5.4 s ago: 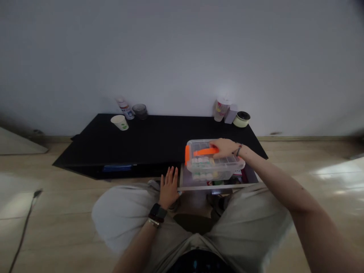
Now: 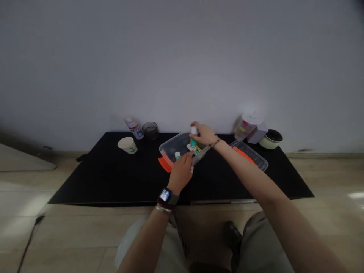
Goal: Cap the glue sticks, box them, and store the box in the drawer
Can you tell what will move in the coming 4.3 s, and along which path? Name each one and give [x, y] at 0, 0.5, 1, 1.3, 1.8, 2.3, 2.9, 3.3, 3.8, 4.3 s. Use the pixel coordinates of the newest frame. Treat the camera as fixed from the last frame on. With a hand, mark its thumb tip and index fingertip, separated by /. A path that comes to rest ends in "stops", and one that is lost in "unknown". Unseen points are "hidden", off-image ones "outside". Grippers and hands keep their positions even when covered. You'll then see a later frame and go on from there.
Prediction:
green glue stick: [194, 140] [212, 180] [215, 191] [208, 171] [204, 162] [203, 160] [202, 157] stops
green glue stick: hidden [194, 148] [194, 148] [194, 148] [194, 148] [207, 151] [220, 154] [219, 174] [217, 176] [222, 189]
white glue cap: [195, 130] [221, 164] [225, 161] [227, 160] [226, 157] [225, 153] stops
white glue cap: hidden [191, 145] [191, 145] [191, 145] [191, 145] [205, 144] [221, 143] [221, 162] [240, 152] [260, 141]
left hand: [191, 163]/[194, 153] [217, 168]/[220, 176] [219, 181]/[220, 192] [211, 175]/[209, 170] [202, 165]/[201, 155] [202, 174]/[207, 168] [211, 164]/[212, 161] [223, 175]/[221, 176] [224, 169]/[224, 179] [222, 174]/[226, 188]
right hand: [191, 138]/[191, 129] [211, 163]/[216, 167] unknown

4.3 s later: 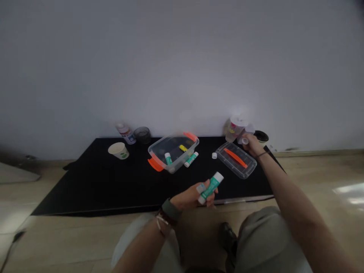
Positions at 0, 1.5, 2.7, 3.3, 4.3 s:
green glue stick: [210, 187] [214, 173] [214, 173] [214, 173] [198, 168]
yellow glue stick: [184, 149] [175, 138] [209, 190] [195, 165] [193, 167]
white glue cap: [245, 140] hidden [233, 171] [232, 174] hidden
yellow glue cap: [181, 147] [173, 135] [247, 143] [202, 154] [202, 154]
left hand: [209, 172]/[214, 186] [200, 171]/[200, 166] [208, 175]/[210, 191] [195, 169]/[192, 167] [160, 148]/[157, 143]
right hand: [228, 145]/[232, 150] [177, 143]/[174, 141] [229, 148]/[229, 148] [229, 179]/[230, 170] [199, 159]/[200, 155]

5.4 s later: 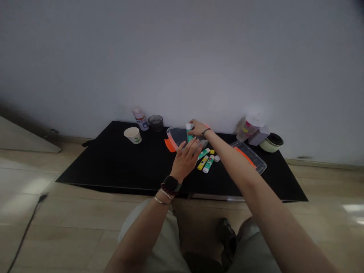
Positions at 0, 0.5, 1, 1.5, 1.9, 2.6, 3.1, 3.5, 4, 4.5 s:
green glue stick: [190, 133] [231, 162] [224, 182] [224, 213] [221, 170] [230, 162] [237, 166] [260, 193] stops
white glue cap: [189, 127] [237, 153] [233, 155] [229, 158] [227, 159] [224, 153] stops
left hand: [195, 155]/[204, 145] [215, 168]/[220, 159] [233, 186]/[229, 180] [234, 200]/[230, 213] [226, 174]/[223, 169] [224, 178]/[228, 177] [219, 181]/[220, 179] [227, 208]/[212, 206] [190, 147]/[193, 167] [196, 156]/[199, 174]
right hand: [192, 126]/[193, 120] [232, 161]/[235, 152] [225, 171]/[230, 173] unknown

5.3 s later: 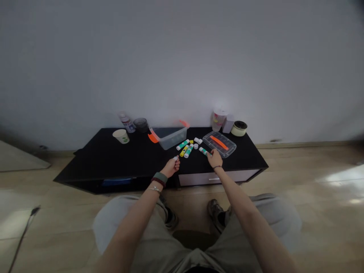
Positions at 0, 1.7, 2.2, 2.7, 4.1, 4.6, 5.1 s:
green glue stick: [205, 152] hidden [183, 137] [183, 133] [187, 132] [191, 129] [189, 128]
white glue cap: [196, 146] [194, 140] [190, 140] [190, 142] [187, 138] stops
right hand: [208, 152]/[209, 153] [193, 143]/[193, 140] [188, 141]/[189, 139] [189, 137]/[191, 143] [183, 147]/[185, 145] [186, 149]/[187, 148] [182, 148]/[186, 151]

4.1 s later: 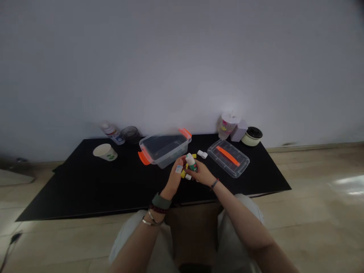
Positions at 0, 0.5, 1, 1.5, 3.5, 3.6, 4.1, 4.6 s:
green glue stick: [192, 165] [194, 165] [194, 173] [192, 170] [162, 137] [162, 141] hidden hidden
white glue cap: [189, 158] [191, 160] [190, 164] [188, 164] [157, 130] [158, 131] hidden hidden
left hand: [183, 159]/[188, 157] [192, 158]/[195, 158] [190, 161]/[195, 160] [191, 160]/[196, 163] [161, 127]/[155, 123] [164, 133]/[158, 129] [172, 145]/[167, 146] [173, 139]/[171, 138]
right hand: [185, 171]/[187, 166] [189, 171]/[190, 169] [184, 177]/[190, 179] [185, 178]/[189, 178] [188, 166]/[188, 167] [187, 169]/[187, 168] [185, 171]/[185, 173] [185, 172]/[185, 176]

